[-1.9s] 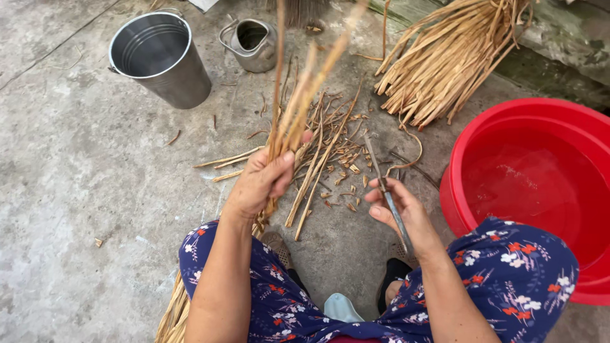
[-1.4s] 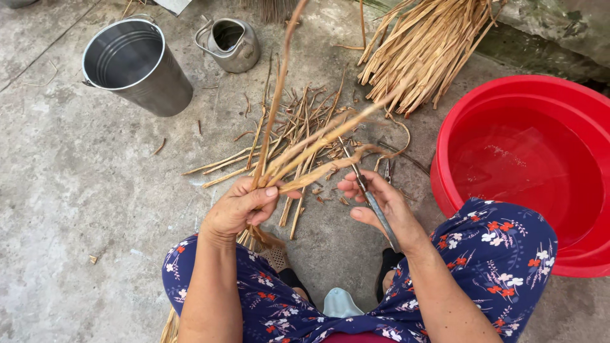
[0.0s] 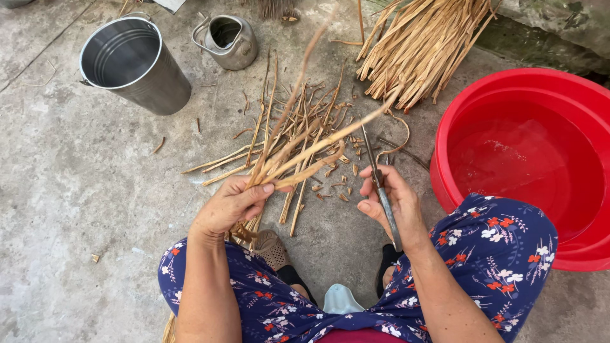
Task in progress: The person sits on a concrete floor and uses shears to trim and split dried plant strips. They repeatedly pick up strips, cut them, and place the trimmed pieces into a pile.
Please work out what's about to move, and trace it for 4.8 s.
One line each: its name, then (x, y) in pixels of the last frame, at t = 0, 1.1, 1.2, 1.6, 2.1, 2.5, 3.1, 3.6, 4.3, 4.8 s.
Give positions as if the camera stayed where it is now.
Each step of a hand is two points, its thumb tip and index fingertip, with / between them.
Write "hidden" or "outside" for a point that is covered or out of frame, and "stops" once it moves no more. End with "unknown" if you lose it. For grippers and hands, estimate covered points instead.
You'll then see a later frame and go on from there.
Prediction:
large metal shears: (378, 185) (397, 175) (394, 173) (349, 195) (367, 183) (362, 178) (402, 131) (418, 124) (408, 129) (395, 153)
bunch of dried plant strips: (265, 177) (279, 197) (266, 194) (246, 197) (272, 202) (274, 148) (383, 149) (184, 197) (194, 324) hidden
left hand: (271, 188)/(285, 190) (282, 209)/(292, 213) (265, 205)/(278, 208) (245, 209)/(260, 208) (272, 214)/(283, 221) (273, 162)/(289, 174) (361, 205)/(358, 171) (187, 195)/(214, 185) (168, 323)/(183, 311) (219, 283)/(228, 282)
right hand: (356, 206)/(364, 177) (374, 191)/(376, 176) (374, 188)/(371, 179) (339, 213)/(332, 192) (355, 202)/(352, 187) (335, 206)/(344, 176) (376, 161)/(378, 146) (399, 136)/(399, 126) (392, 145)/(392, 136) (380, 167)/(377, 154)

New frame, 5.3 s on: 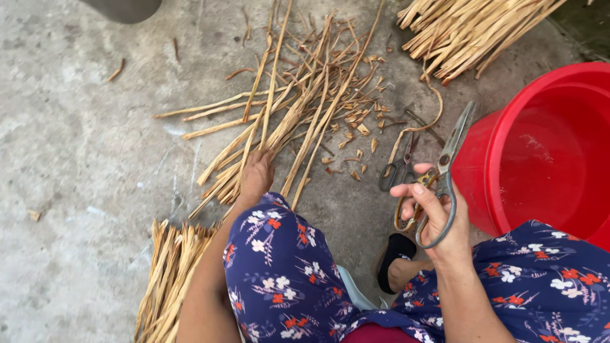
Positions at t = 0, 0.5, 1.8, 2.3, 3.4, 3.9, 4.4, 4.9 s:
large metal shears: (441, 170) (428, 173) (404, 175) (408, 200) (525, 198) (583, 202) (534, 187) (524, 194)
bunch of dried plant strips: (272, 143) (277, 144) (298, 106) (333, 133) (434, 195) (408, 206) (411, 211) (397, 213)
left hand: (278, 159)/(275, 144) (272, 161)/(254, 137) (300, 69)/(299, 67) (323, 126)/(347, 133) (422, 242)/(449, 181) (429, 202)/(433, 190) (422, 211)/(423, 201) (407, 205)/(402, 193)
right hand: (417, 186)/(419, 168) (405, 189)/(405, 172) (391, 187)/(383, 164) (380, 201)/(412, 171) (470, 217)/(487, 181) (505, 210)/(542, 178) (466, 195)/(497, 169) (459, 208)/(492, 176)

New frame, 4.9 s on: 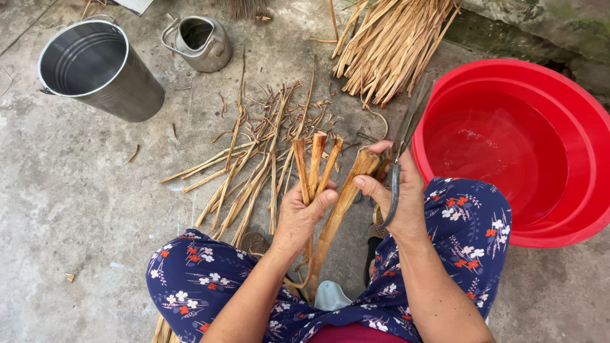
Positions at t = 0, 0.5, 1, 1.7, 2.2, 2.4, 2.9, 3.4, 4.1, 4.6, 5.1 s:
large metal shears: (396, 156) (399, 155) (388, 166) (381, 165) (380, 170) (390, 165) (357, 172) (327, 187) (329, 188) (357, 171) (372, 163)
bunch of dried plant strips: (319, 198) (323, 199) (320, 203) (310, 197) (314, 200) (316, 200) (302, 195) (293, 194) (292, 194) (300, 196) (322, 203)
left hand: (333, 194)/(332, 188) (342, 201)/(341, 190) (341, 204)/(339, 189) (325, 189)/(324, 184) (335, 197)/(338, 187) (335, 197)/(336, 192) (314, 182)/(312, 176) (306, 177)/(302, 175) (304, 174)/(301, 172) (314, 182)/(312, 177) (332, 188)/(334, 168)
right hand: (355, 179)/(373, 150) (356, 185)/(371, 148) (344, 195)/(363, 158) (346, 185)/(358, 154) (348, 186)/(360, 157) (352, 182)/(363, 152) (328, 201)/(342, 157) (307, 219)/(328, 168) (308, 212)/(327, 175) (325, 192)/(336, 168) (337, 179)/(348, 159)

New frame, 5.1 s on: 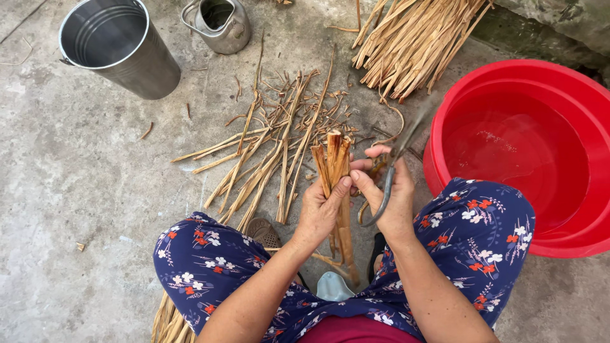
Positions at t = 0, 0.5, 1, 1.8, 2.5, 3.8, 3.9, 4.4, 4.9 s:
large metal shears: (393, 158) (425, 154) (421, 152) (356, 175) (349, 179) (410, 157) (414, 154) (393, 162) (347, 177)
bunch of dried plant strips: (336, 195) (343, 200) (330, 201) (315, 187) (317, 188) (341, 203) (337, 203) (323, 199) (311, 195)
left hand: (348, 180)/(352, 161) (357, 191)/(363, 172) (349, 190)/(349, 184) (324, 171)/(325, 164) (325, 172)/(333, 166) (352, 185)/(361, 175) (337, 188)/(349, 174) (342, 187)/(342, 181) (328, 174)/(327, 167)
right hand: (355, 172)/(368, 152) (374, 172)/(394, 150) (374, 174)/(387, 148) (331, 198)/(352, 160) (325, 201)/(343, 162) (368, 174)/(381, 150) (371, 172)/(381, 145) (355, 177)/(369, 145) (324, 199)/(342, 165)

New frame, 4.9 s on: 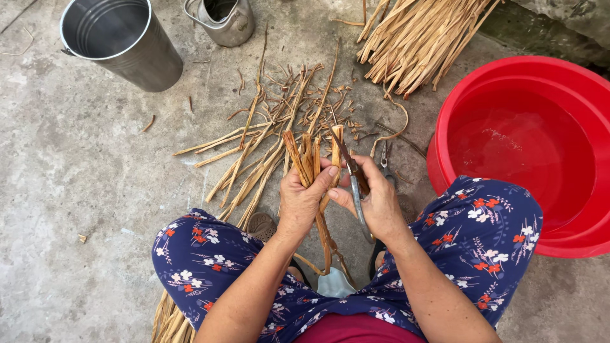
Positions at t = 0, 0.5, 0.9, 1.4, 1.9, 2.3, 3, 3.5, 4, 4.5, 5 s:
large metal shears: (352, 173) (347, 174) (384, 169) (387, 160) (393, 158) (395, 162) (396, 162) (385, 166) (344, 179) (345, 180) (383, 170)
bunch of dried plant strips: (315, 191) (314, 191) (321, 193) (339, 195) (339, 197) (328, 196) (326, 198) (324, 197) (308, 192) (309, 192) (321, 194)
left hand: (332, 170)/(331, 163) (329, 170)/(327, 164) (330, 168)/(332, 164) (354, 184)/(341, 146) (363, 199)/(343, 149) (350, 188)/(349, 179) (346, 186)/(349, 179) (345, 182)/(342, 170) (326, 171)/(327, 162) (325, 169)/(326, 162) (342, 176)/(345, 166)
right hand: (328, 195)/(346, 161) (329, 194)/(342, 170) (348, 179)/(362, 157) (352, 174)/(367, 154) (354, 176)/(369, 153) (352, 180)/(371, 152) (354, 179)/(371, 150) (350, 182)/(366, 153) (321, 204)/(341, 164) (323, 200)/(336, 172) (354, 176)/(367, 149)

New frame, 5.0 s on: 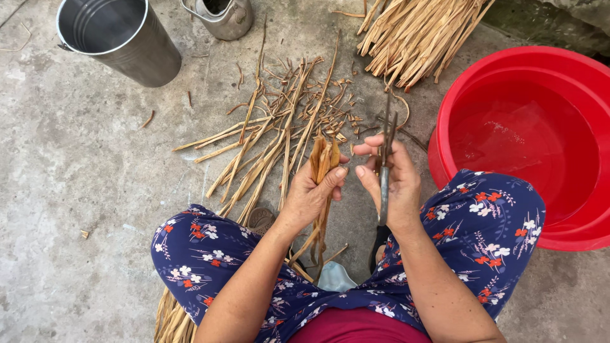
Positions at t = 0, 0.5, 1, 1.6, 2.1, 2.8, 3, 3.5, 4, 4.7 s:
large metal shears: (385, 164) (392, 176) (421, 142) (374, 151) (333, 189) (403, 140) (410, 139) (367, 160) (371, 164) (354, 172)
bunch of dried plant strips: (322, 189) (317, 187) (358, 168) (259, 140) (223, 133) (259, 137) (267, 145) (276, 147) (280, 148) (267, 147)
left hand: (343, 170)/(346, 160) (344, 170)/(331, 154) (357, 189)/(339, 149) (207, 97)/(217, 87) (176, 79)/(199, 71) (256, 143)/(270, 145) (263, 155)/(278, 157) (279, 151)/(287, 147) (282, 151)/(289, 155) (268, 135)/(286, 142)
right hand: (356, 170)/(368, 142) (363, 184)/(375, 141) (385, 151)/(402, 132) (346, 168)/(352, 152) (317, 201)/(322, 186) (380, 160)/(389, 131) (390, 161)/(396, 134) (350, 188)/(359, 157) (353, 189)/(358, 168) (336, 196)/(348, 167)

